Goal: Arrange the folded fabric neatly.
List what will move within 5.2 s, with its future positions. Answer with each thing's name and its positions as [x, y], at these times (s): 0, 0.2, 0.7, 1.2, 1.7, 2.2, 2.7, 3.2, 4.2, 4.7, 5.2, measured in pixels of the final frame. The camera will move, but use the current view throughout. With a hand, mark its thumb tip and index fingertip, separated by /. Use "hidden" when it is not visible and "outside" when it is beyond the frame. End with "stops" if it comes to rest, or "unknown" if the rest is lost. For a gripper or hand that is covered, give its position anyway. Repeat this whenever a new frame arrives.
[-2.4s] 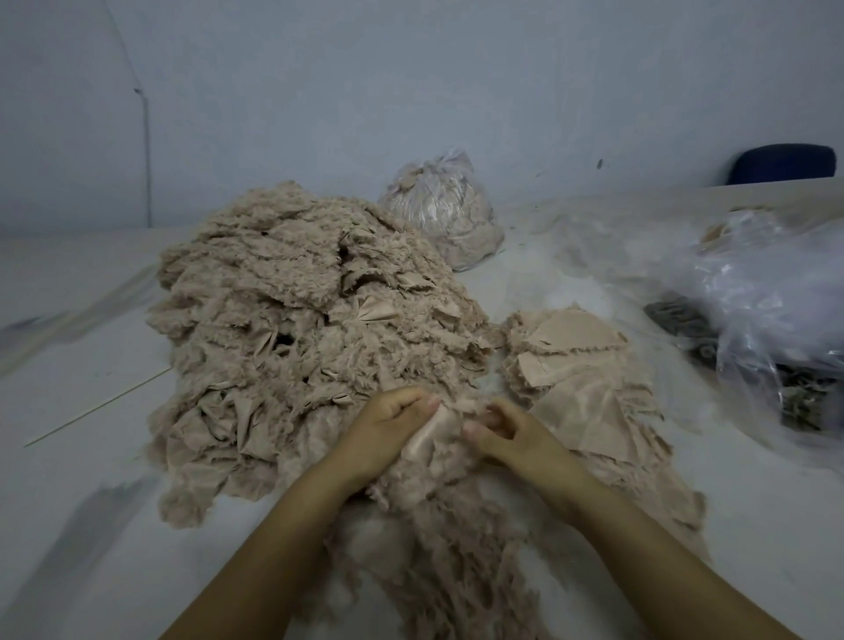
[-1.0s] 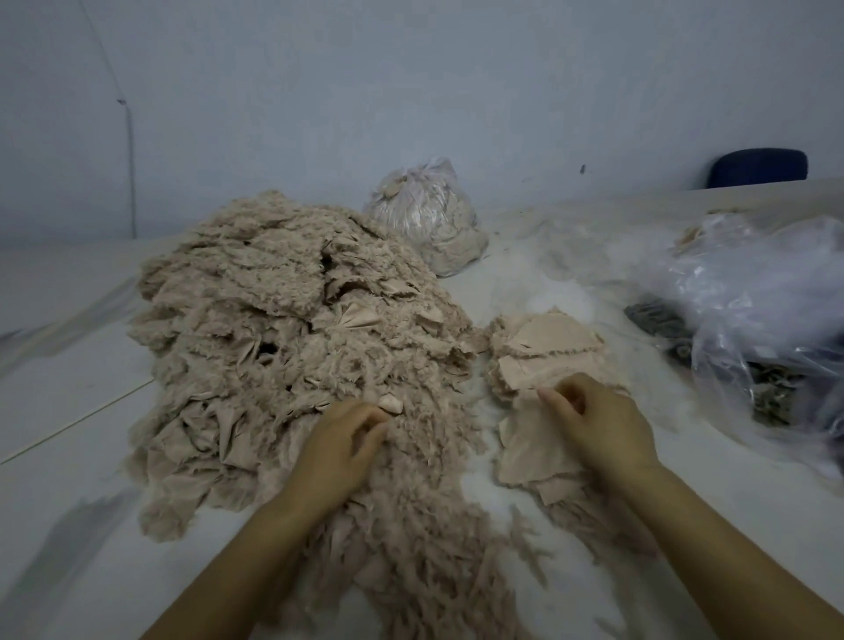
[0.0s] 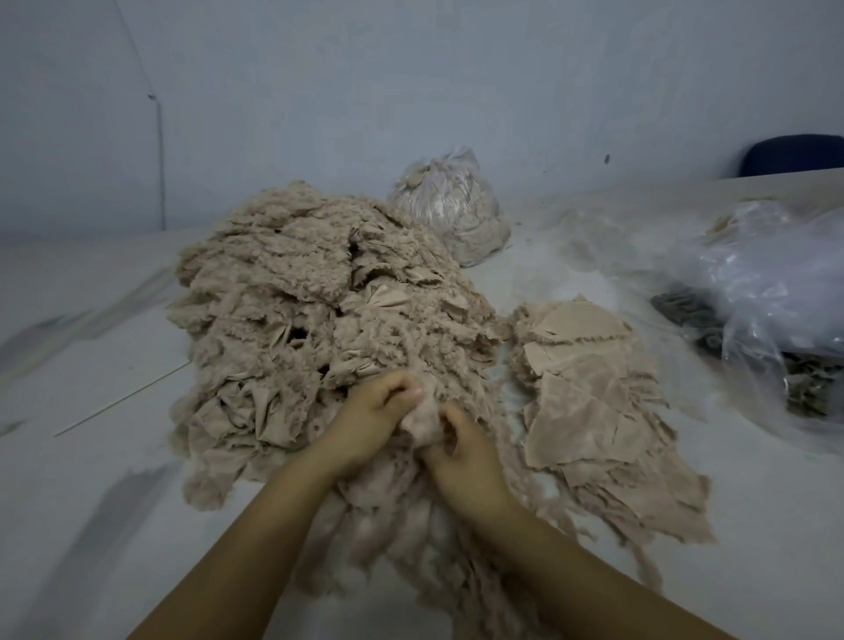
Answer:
beige fabric piece: [419, 422] [431, 430] [428, 439] [440, 424] [458, 419] [471, 413] [485, 411] [491, 400] [575, 420] [577, 409] [607, 378]
stack of flattened beige fabric: [593, 399] [593, 399] [593, 399] [593, 399] [593, 399] [593, 399] [593, 399] [593, 399] [593, 399] [602, 377] [602, 367]
left hand: [416, 386]/[419, 404] [421, 396]/[421, 366] [433, 380]/[438, 389] [414, 411]/[413, 438] [410, 389]/[398, 419] [457, 420]/[455, 433] [475, 441]/[446, 469] [493, 397]/[498, 417] [450, 386]/[445, 415] [482, 434]/[476, 446] [430, 509]/[443, 464]
right hand: [409, 436]/[414, 417] [450, 423]/[443, 430] [425, 404]/[438, 422] [478, 388]/[482, 418] [501, 384]/[497, 404] [478, 398]/[476, 395] [514, 378]/[510, 384] [494, 367]/[481, 369] [597, 385]/[605, 370] [576, 432]/[555, 406] [536, 445]/[517, 431]

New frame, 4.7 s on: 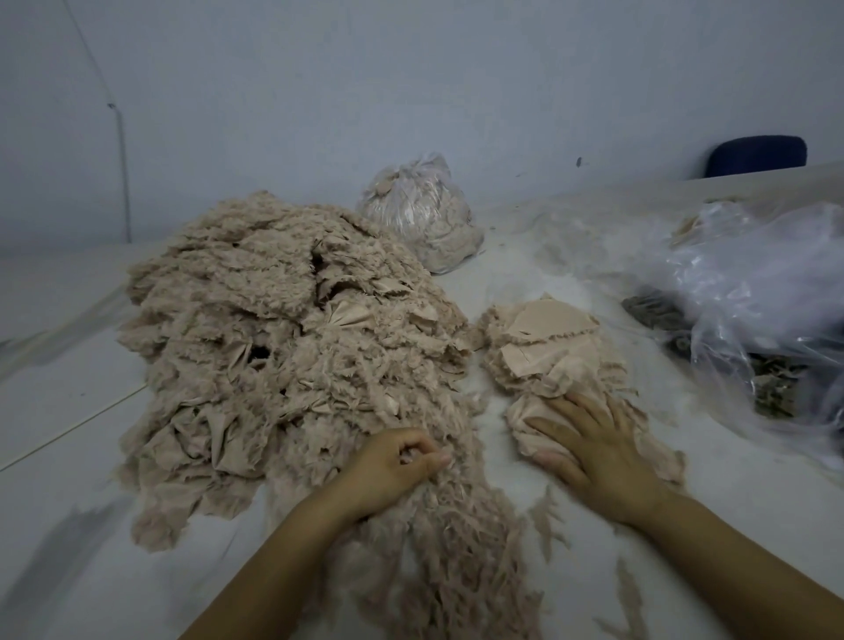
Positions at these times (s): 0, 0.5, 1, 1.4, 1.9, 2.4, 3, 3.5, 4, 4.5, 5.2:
beige fabric piece: [547, 422] [576, 390] stops
beige fabric piece: hidden [382, 495] [428, 456] [444, 447] [442, 436] [444, 445] [465, 461] [472, 466] [479, 443] [476, 444] [478, 458]
left hand: [451, 453]/[445, 467] [397, 537]/[413, 485] [439, 444]/[430, 450] [438, 399]/[436, 425] [420, 395]/[425, 419] [435, 397]/[433, 412] [461, 415]/[465, 438] [475, 431]/[472, 437] [486, 437]/[472, 422] [478, 440]/[468, 431] [403, 400]/[411, 416]
right hand: [545, 448]/[527, 418] [506, 463]/[488, 446] [500, 457]/[483, 451] [460, 423]/[474, 431] [470, 433]/[472, 408] [448, 434]/[445, 431] [461, 416]/[463, 426] [463, 420]/[465, 429] [489, 406]/[487, 404] [491, 399]/[493, 422] [487, 404]/[485, 417]

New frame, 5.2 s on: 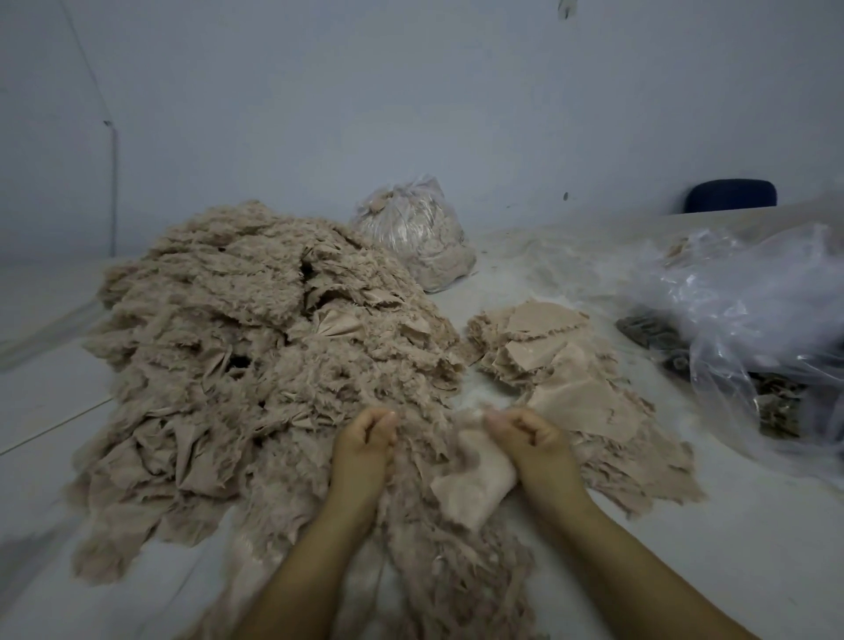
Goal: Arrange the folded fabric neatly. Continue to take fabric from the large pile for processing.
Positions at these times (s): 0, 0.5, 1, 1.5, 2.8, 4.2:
beige fabric piece: [475, 475] [566, 433] stops
beige fabric piece: hidden hidden hidden hidden [396, 470] [425, 462]
left hand: [392, 413]/[401, 430] [403, 497]/[408, 482] [317, 455]/[306, 479] [290, 437]/[275, 459] [329, 462]/[371, 431] [412, 375]/[411, 428]
right hand: [484, 417]/[481, 431] [433, 563]/[428, 529] [413, 552]/[422, 538] [419, 430]/[429, 428] [463, 466]/[428, 460] [442, 431]/[430, 440]

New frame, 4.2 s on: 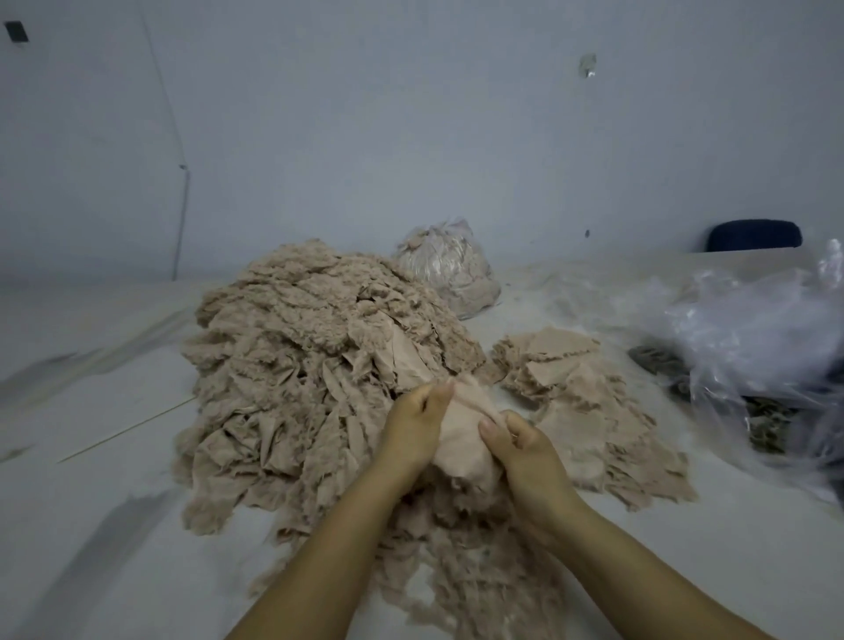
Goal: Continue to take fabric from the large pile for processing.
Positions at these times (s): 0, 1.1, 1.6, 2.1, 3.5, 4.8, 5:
beige fabric piece: [464, 433] [482, 425] [490, 403] [555, 400] [588, 391] stops
beige fabric piece: hidden hidden hidden hidden [455, 439] [447, 436] [471, 416]
left hand: [452, 377]/[451, 415] [448, 370]/[457, 394] [507, 426]/[501, 436] [458, 415]/[445, 437] [461, 391]/[459, 411] [465, 375]/[466, 396] [447, 364]/[439, 385]
right hand: [474, 420]/[465, 426] [487, 384]/[487, 404] [496, 371]/[487, 383] [581, 367]/[571, 370] [478, 414]/[479, 420] [458, 392]/[453, 416] [493, 386]/[488, 391]

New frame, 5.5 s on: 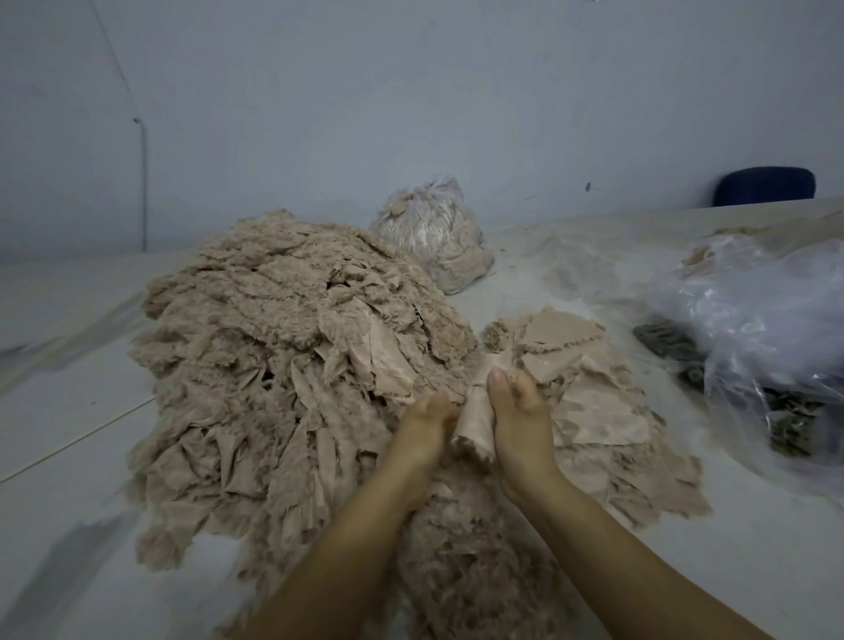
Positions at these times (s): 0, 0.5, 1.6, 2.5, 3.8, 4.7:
beige fabric piece: [477, 416] [603, 412] [603, 412] [603, 412] [603, 412] hidden
beige fabric piece: hidden hidden [416, 465] [411, 456] [492, 460] [573, 420]
left hand: [440, 387]/[468, 404] [453, 448]/[451, 435] [452, 456]/[450, 421] [338, 412]/[344, 423] [477, 415]/[484, 443] [459, 453]/[453, 453]
right hand: [491, 370]/[484, 385] [517, 432]/[512, 413] [432, 416]/[433, 429] [447, 400]/[436, 416] [506, 414]/[504, 409] [603, 397]/[603, 370]

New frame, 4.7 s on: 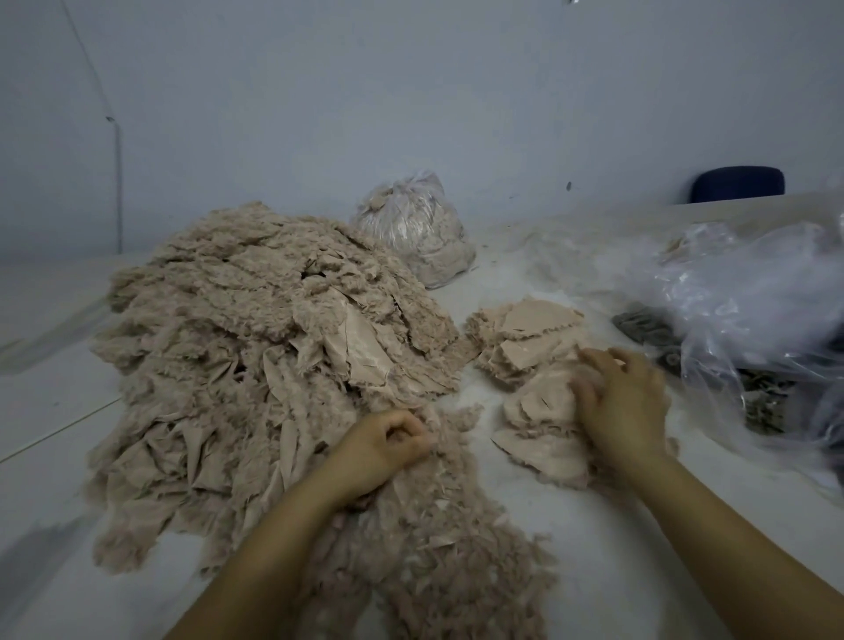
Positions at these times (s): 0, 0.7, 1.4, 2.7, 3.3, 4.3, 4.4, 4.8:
beige fabric piece: [551, 402] [575, 405] [575, 405] [575, 405] [575, 405] hidden hidden hidden
beige fabric piece: hidden [423, 472] [450, 454] [435, 465] [437, 448] [497, 417] [542, 402] [568, 410]
left hand: [437, 438]/[431, 440] [431, 420]/[427, 408] [430, 441]/[437, 430] [419, 412]/[416, 402] [433, 407]/[450, 421] [404, 394]/[406, 438] [407, 398]/[397, 440] [350, 467]/[358, 472]
right hand: [581, 379]/[582, 354] [423, 441]/[436, 459] [447, 401]/[456, 420] [446, 415]/[440, 418] [456, 401]/[458, 400] [544, 363]/[530, 384] [581, 351]/[577, 365] [439, 442]/[439, 434]

